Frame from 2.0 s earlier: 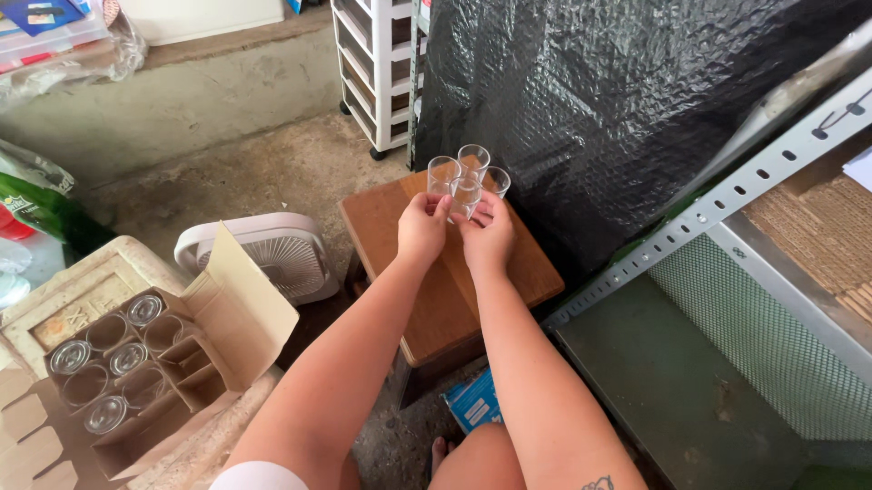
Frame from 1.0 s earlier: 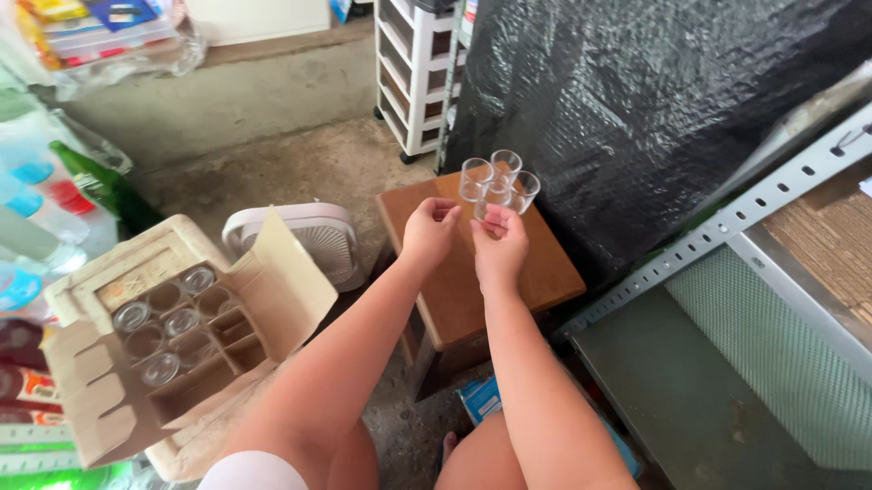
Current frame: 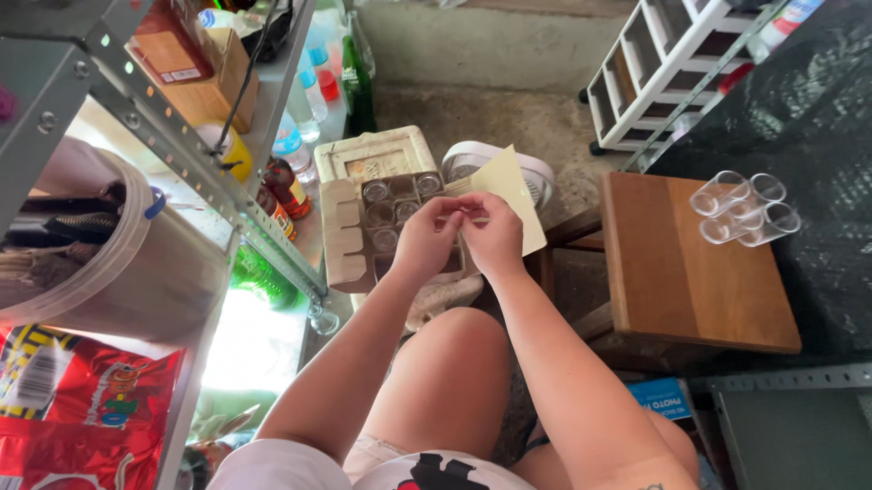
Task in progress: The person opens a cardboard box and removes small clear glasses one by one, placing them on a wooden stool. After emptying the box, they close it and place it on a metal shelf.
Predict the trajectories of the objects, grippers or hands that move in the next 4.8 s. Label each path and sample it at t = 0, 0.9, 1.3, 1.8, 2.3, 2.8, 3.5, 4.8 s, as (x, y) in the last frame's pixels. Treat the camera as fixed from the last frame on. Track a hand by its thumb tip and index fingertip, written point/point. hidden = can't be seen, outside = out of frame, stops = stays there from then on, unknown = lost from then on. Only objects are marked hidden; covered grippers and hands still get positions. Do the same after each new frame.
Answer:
small clear glass: (414, 239) (414, 239) (414, 243) (417, 224) (502, 201) (642, 220) (788, 263) (784, 255)
left hand: (460, 215)/(461, 204) (402, 253)/(398, 235) (407, 258)/(400, 233) (416, 243)/(405, 212) (497, 222)/(483, 189) (633, 236)/(623, 204) (777, 277)/(764, 249) (767, 282)/(753, 250)
right hand: (459, 213)/(461, 203) (432, 247)/(423, 232) (428, 253)/(424, 230) (423, 245)/(434, 213) (494, 229)/(517, 188) (620, 245)/(663, 212) (769, 270)/(822, 268) (766, 273)/(816, 265)

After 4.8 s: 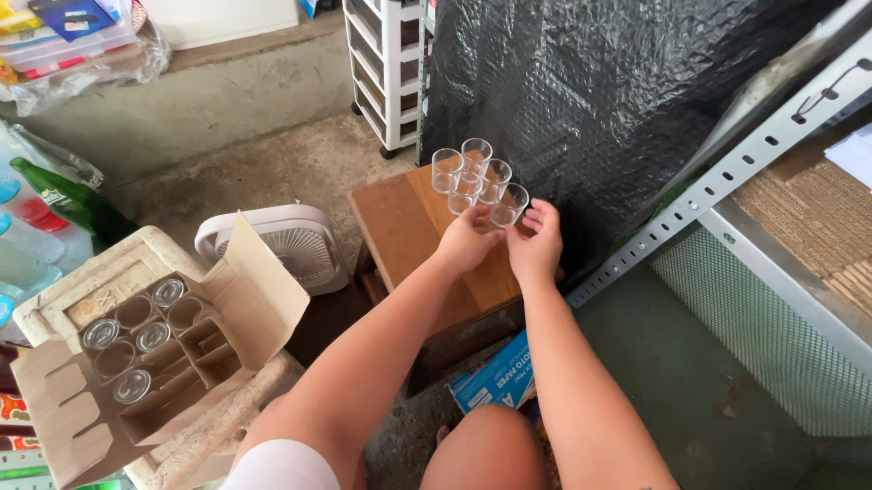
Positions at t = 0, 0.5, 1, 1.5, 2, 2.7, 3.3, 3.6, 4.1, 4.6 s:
small clear glass: (132, 385) (132, 385) (132, 385) (132, 385) (132, 385) (149, 380) (114, 374) (94, 355) (167, 331) (349, 262)
left hand: (506, 235)/(490, 210) (450, 242)/(443, 218) (279, 307)/(276, 281) (156, 368)/(146, 352) (122, 400)/(117, 392) (131, 399)/(142, 390) (121, 391)/(109, 371) (94, 374)/(79, 340) (183, 342)/(166, 297) (368, 285)/(347, 270)
right hand: (506, 226)/(533, 203) (451, 229)/(456, 217) (305, 289)/(307, 277) (228, 359)/(224, 350) (168, 383)/(159, 372) (171, 380)/(160, 365) (127, 387)/(124, 356) (113, 374)/(101, 314) (174, 356)/(196, 300) (354, 293)/(379, 248)

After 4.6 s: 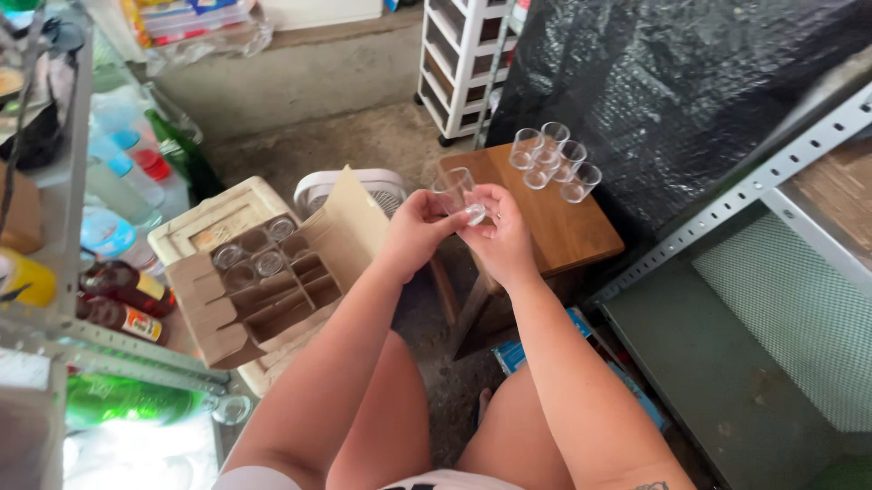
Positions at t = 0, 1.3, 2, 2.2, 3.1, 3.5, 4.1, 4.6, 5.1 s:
small clear glass: (459, 196) (556, 188) stops
left hand: (469, 218)/(448, 208) (554, 208)/(538, 188) (555, 207)/(538, 188) (555, 209)/(535, 191) (447, 216)/(438, 209) (288, 241)/(279, 235) (280, 262)/(274, 251) (285, 263)/(277, 251) (288, 265)/(280, 248)
right hand: (455, 225)/(478, 191) (549, 208)/(566, 192) (548, 209)/(566, 192) (549, 210)/(568, 196) (553, 220)/(549, 215) (515, 213)/(510, 207) (329, 244)/(316, 235) (318, 252)/(307, 238) (316, 256)/(303, 239)

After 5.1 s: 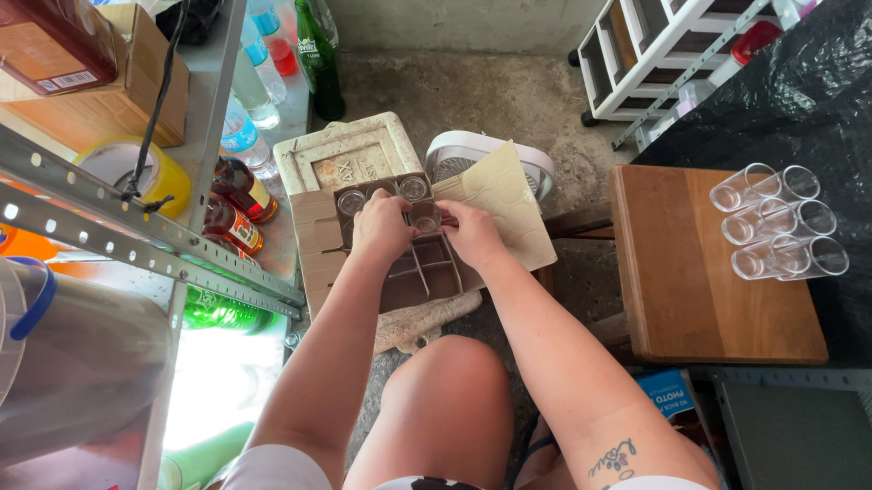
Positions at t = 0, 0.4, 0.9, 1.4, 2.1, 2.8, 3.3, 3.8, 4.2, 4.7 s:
small clear glass: (425, 218) (426, 215) (459, 202) (582, 240) (818, 316) (815, 287) (814, 280) (821, 301) stops
left hand: (414, 234)/(410, 211) (420, 228)/(410, 205) (453, 215)/(447, 184) (571, 251)/(561, 225) (803, 317)/(783, 294) (796, 300)/(787, 277) (800, 301)/(792, 272) (799, 317)/(792, 289) (759, 320)/(760, 293) (559, 307)/(562, 270)
right hand: (442, 230)/(435, 207) (440, 224)/(439, 197) (470, 211)/(477, 180) (581, 253)/(597, 224) (782, 306)/(834, 299) (783, 291)/(837, 284) (778, 284)/(838, 277) (815, 308)/(854, 299) (746, 290)/(765, 281) (556, 276)/(562, 265)

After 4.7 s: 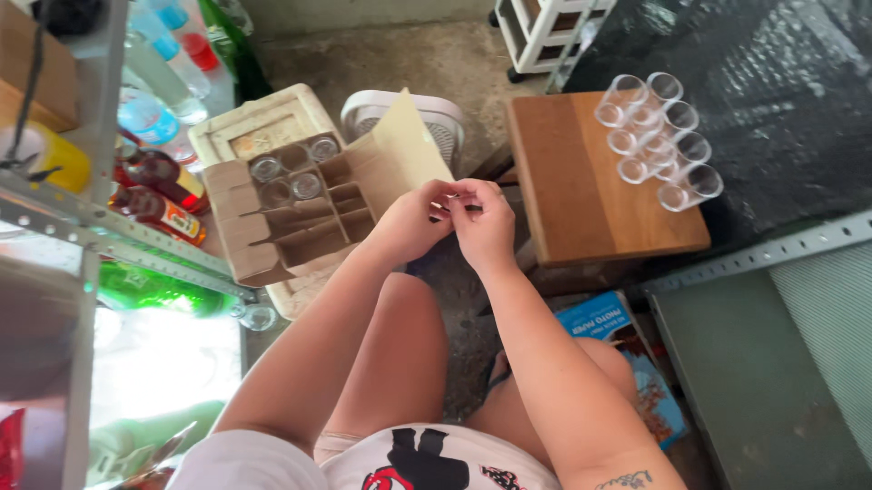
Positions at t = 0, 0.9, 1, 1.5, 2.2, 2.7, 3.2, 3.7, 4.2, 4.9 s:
small clear glass: (305, 185) (308, 191) (309, 191) (309, 192) (329, 127) (466, 124) (586, 140) (643, 164) (662, 181) (658, 182)
left hand: (453, 224)/(455, 194) (291, 203)/(284, 186) (293, 205)/(287, 186) (301, 209)/(292, 188) (322, 144)/(290, 105) (463, 119)/(467, 145) (606, 141)/(568, 139) (654, 193)/(638, 145) (658, 208)/(643, 167) (661, 207)/(644, 175)
right hand: (452, 201)/(454, 188) (321, 200)/(314, 184) (326, 194)/(318, 181) (318, 209)/(316, 183) (324, 147)/(337, 97) (464, 148)/(496, 105) (575, 169)/(621, 134) (629, 186)/(661, 169) (649, 203)/(675, 190) (646, 203)/(665, 193)

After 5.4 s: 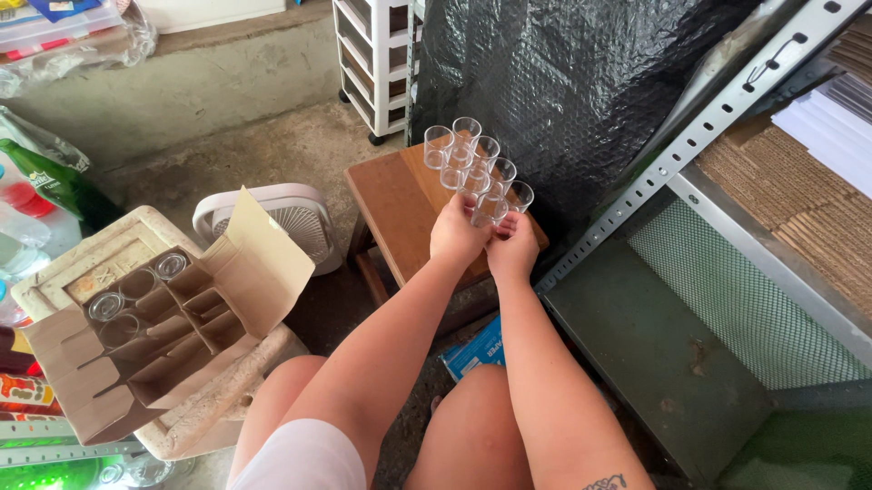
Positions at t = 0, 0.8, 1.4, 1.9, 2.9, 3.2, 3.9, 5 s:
small clear glass: (121, 329) (121, 329) (121, 329) (121, 329) (121, 329) (130, 329) (107, 291) (407, 223)
left hand: (494, 230)/(473, 207) (407, 254)/(405, 250) (281, 302)/(279, 289) (190, 320)/(193, 308) (106, 327)/(118, 329) (115, 329)/(123, 328) (125, 311)/(108, 281) (408, 241)/(398, 212)
right hand: (487, 230)/(501, 217) (411, 257)/(414, 243) (278, 302)/(274, 287) (198, 331)/(188, 305) (160, 320)/(148, 313) (152, 336)/(148, 311) (137, 308)/(143, 265) (403, 242)/(435, 206)

